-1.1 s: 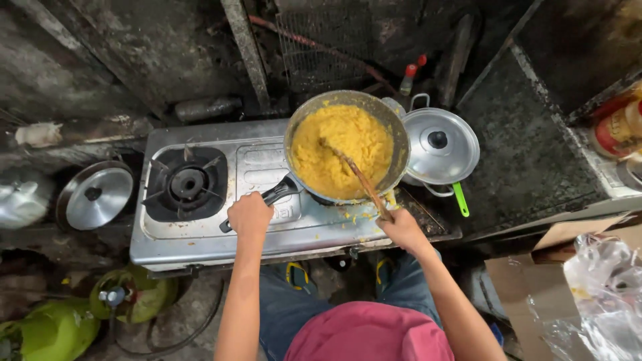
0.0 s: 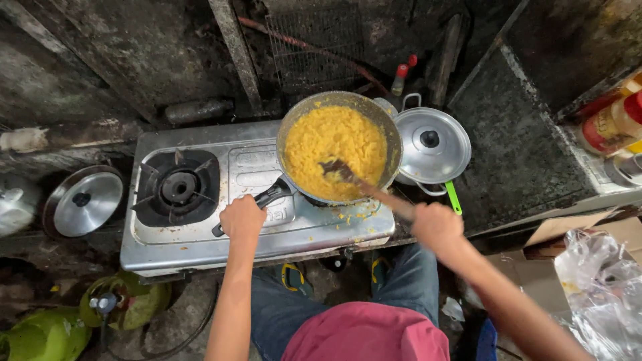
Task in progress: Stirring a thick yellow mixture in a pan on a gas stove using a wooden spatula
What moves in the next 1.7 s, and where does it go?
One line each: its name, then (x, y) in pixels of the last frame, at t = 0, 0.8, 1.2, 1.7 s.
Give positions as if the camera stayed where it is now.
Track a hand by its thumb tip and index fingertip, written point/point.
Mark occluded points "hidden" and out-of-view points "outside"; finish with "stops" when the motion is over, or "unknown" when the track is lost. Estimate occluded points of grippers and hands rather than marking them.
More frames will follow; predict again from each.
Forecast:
right hand: (425, 216)/(426, 220) (396, 207)/(404, 208) (385, 213)/(395, 211) (395, 228)/(408, 220)

